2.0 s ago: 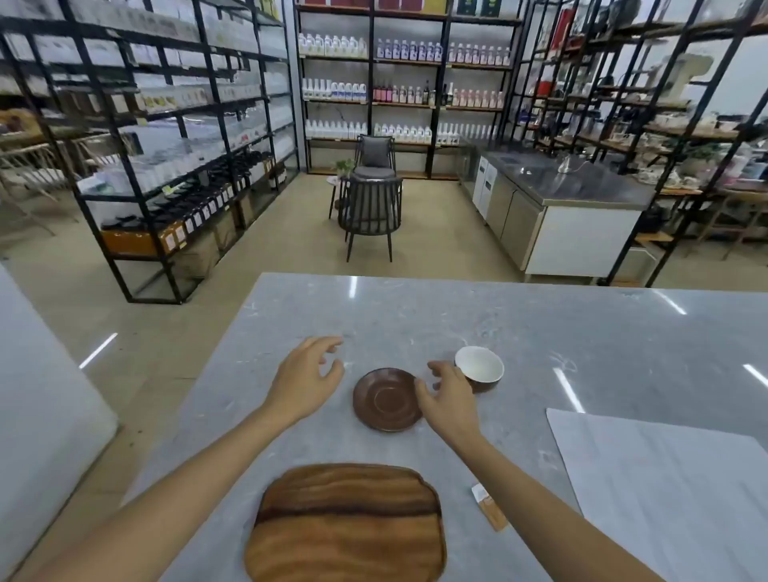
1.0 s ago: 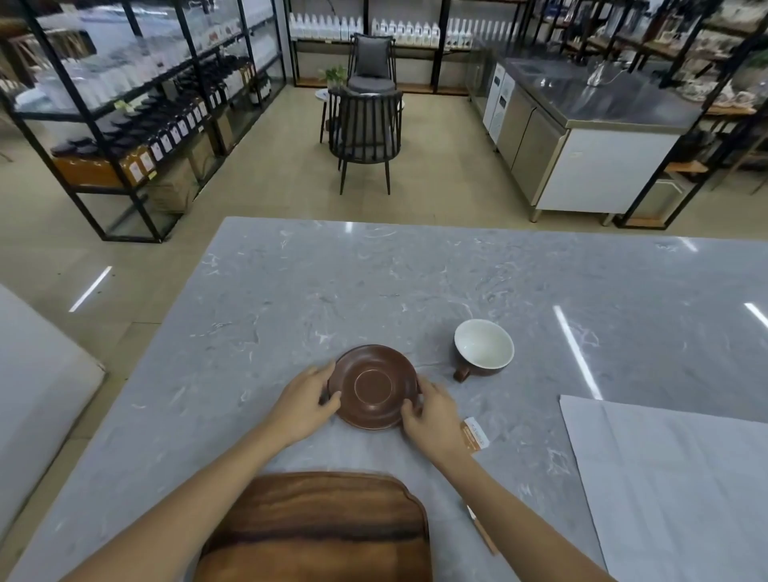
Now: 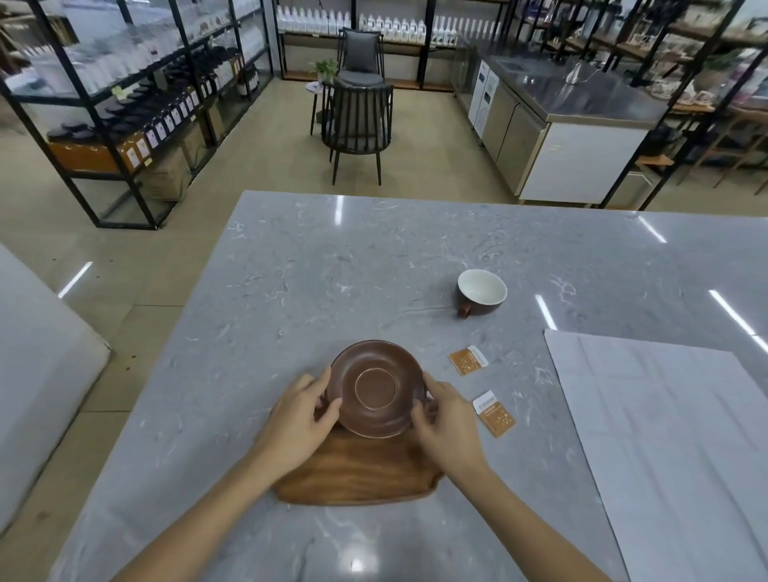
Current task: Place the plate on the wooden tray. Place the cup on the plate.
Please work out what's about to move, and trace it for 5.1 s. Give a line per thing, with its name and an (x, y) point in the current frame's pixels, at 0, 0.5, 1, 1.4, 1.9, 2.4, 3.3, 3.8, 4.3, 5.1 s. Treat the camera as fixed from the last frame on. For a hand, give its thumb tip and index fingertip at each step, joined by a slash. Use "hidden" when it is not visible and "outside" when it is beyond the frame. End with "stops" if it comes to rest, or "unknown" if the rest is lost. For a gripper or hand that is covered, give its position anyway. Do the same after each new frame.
brown saucer: (376, 388) (372, 428) stops
left hand: (338, 399)/(331, 358) (333, 442)/(322, 403) (337, 457)/(318, 423) (343, 462)/(322, 429) (341, 464)/(320, 426) (337, 461)/(320, 425) (397, 325)/(398, 308) (457, 282)/(457, 261) (460, 300)/(470, 270) (463, 309)/(471, 270)
right hand: (418, 404)/(409, 370) (413, 447)/(407, 421) (409, 451)/(412, 424) (410, 456)/(422, 423) (410, 457)/(423, 424) (409, 457)/(421, 425) (476, 362)/(470, 361) (477, 312)/(468, 318) (465, 301)/(449, 308) (467, 314)/(454, 321)

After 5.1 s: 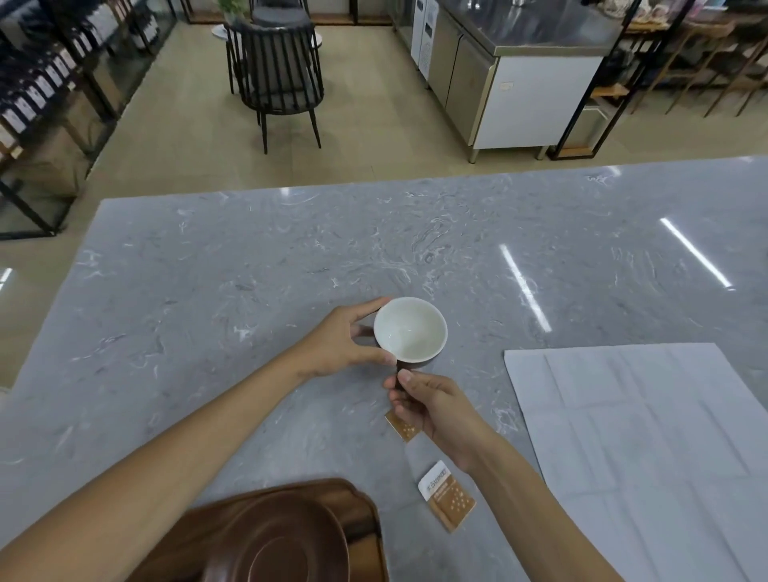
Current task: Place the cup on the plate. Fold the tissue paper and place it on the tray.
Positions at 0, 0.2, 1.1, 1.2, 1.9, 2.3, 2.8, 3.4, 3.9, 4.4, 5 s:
brown cup with white interior: (410, 331) (393, 348) (289, 513) (282, 531) (268, 575) (269, 581) (276, 569) (273, 573) (279, 563) (260, 557) (260, 557)
left hand: (393, 364)/(400, 302) (382, 388)/(380, 317) outside/(252, 479) outside/(247, 487) outside/(238, 547) outside/(235, 567) outside/(221, 550) outside outside/(215, 565) outside outside
right hand: (398, 372)/(381, 386) (385, 397)/(367, 415) outside outside outside outside outside outside/(299, 577) outside/(311, 565) outside outside

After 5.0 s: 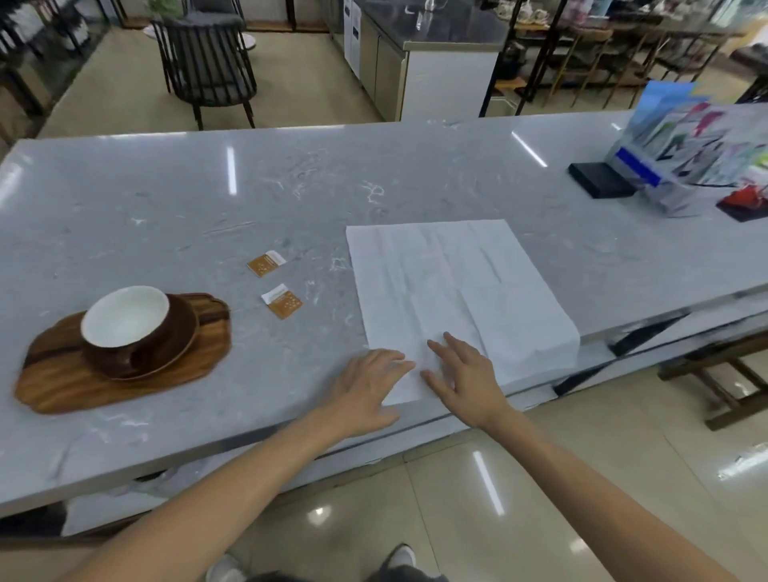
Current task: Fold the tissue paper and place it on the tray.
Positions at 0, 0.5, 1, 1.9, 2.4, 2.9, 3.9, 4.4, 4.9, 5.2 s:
white tissue paper: (454, 300) (450, 294) (451, 271) (433, 282) (426, 305) (423, 305) (419, 300) (414, 295) (416, 288) (416, 289)
left hand: (397, 413)/(409, 363) (395, 348)/(399, 346) (382, 293)/(385, 289) (352, 219)/(348, 232) (343, 243)/(343, 243) (343, 243)/(344, 244) (331, 246)/(331, 244) (328, 249)/(331, 244) (423, 265)/(417, 250) (390, 284)/(382, 263)
right hand: (426, 373)/(433, 344) (499, 379)/(481, 341) (592, 296)/(596, 289) (539, 216)/(535, 217) (517, 245)/(517, 243) (508, 250)/(506, 246) (498, 234)/(498, 234) (488, 223)/(487, 223) (427, 268)/(422, 250) (456, 273)/(457, 251)

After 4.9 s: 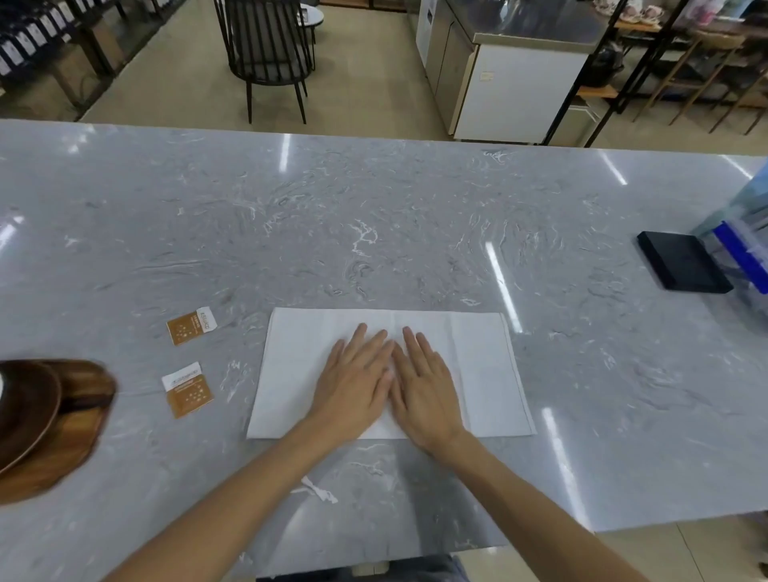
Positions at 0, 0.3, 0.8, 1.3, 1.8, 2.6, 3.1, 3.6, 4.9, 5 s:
white tissue paper: (391, 372) (390, 374) (388, 367) (387, 373) (392, 384) (404, 489) (417, 491) (400, 418) stops
left hand: (386, 370)/(388, 341) (335, 389)/(336, 353) (322, 401)/(317, 372) (365, 469)/(370, 434) (333, 522)/(349, 443) outside (326, 449)/(330, 445) (340, 357)/(337, 366) (372, 420)/(354, 373) (374, 434)/(370, 388)
right hand: (393, 373)/(396, 341) (431, 386)/(443, 350) (470, 353)/(478, 323) (428, 299)/(416, 269) (371, 553)/(382, 471) outside/(495, 578) (526, 456)/(515, 456) (468, 363)/(461, 371) (449, 413)/(463, 376) (446, 426)/(454, 383)

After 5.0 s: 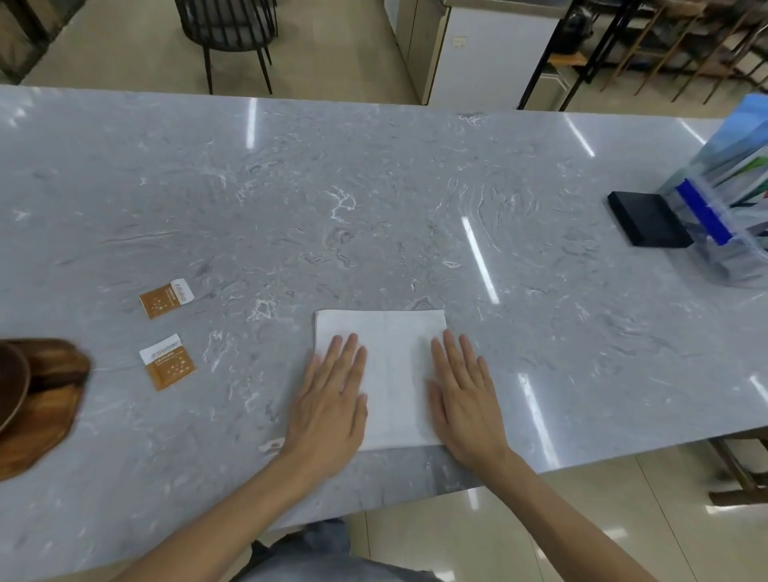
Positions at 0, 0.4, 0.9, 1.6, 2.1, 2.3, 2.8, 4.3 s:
white tissue paper: (384, 378) (360, 399) (366, 446) (373, 482) (364, 414) (357, 414) (355, 411) (355, 426)
left hand: (363, 392)/(357, 349) (366, 477)/(371, 423) (314, 553)/(361, 492) (290, 424)/(294, 404) (278, 370)/(284, 353) (293, 347)/(297, 342) (286, 379)/(295, 374) (330, 416)/(325, 369)
right hand: (433, 381)/(439, 340) (414, 442)/(403, 398) (438, 514)/(404, 487) (458, 393)/(450, 388) (454, 340)/(442, 339) (425, 330)/(416, 334) (430, 355)/(423, 353) (387, 413)/(392, 367)

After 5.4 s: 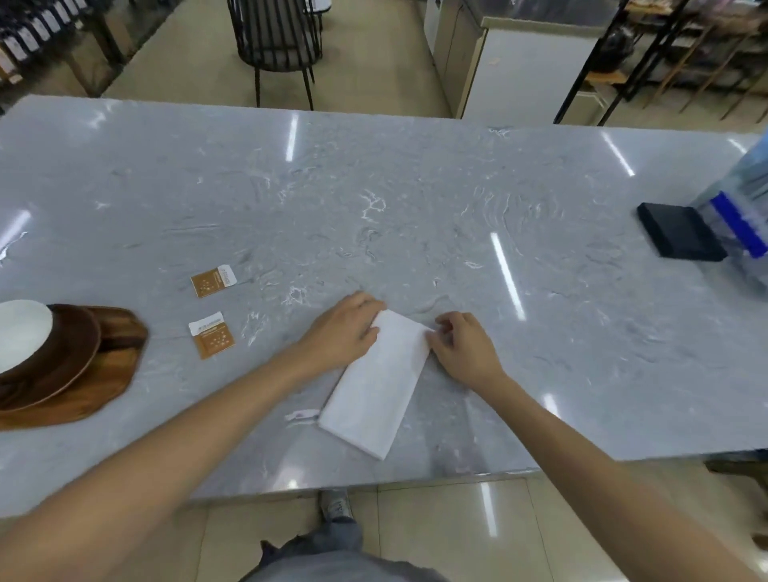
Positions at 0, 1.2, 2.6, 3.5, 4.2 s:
white tissue paper: (378, 382) (371, 326) (371, 356) stops
left hand: (372, 332)/(379, 311) (354, 282)/(353, 280) (351, 389)/(359, 370) (364, 352)/(354, 312) (348, 358)/(348, 341)
right hand: (430, 335)/(441, 323) (395, 303)/(398, 276) (402, 390)/(393, 371) (381, 348)/(389, 312) (392, 358)/(388, 334)

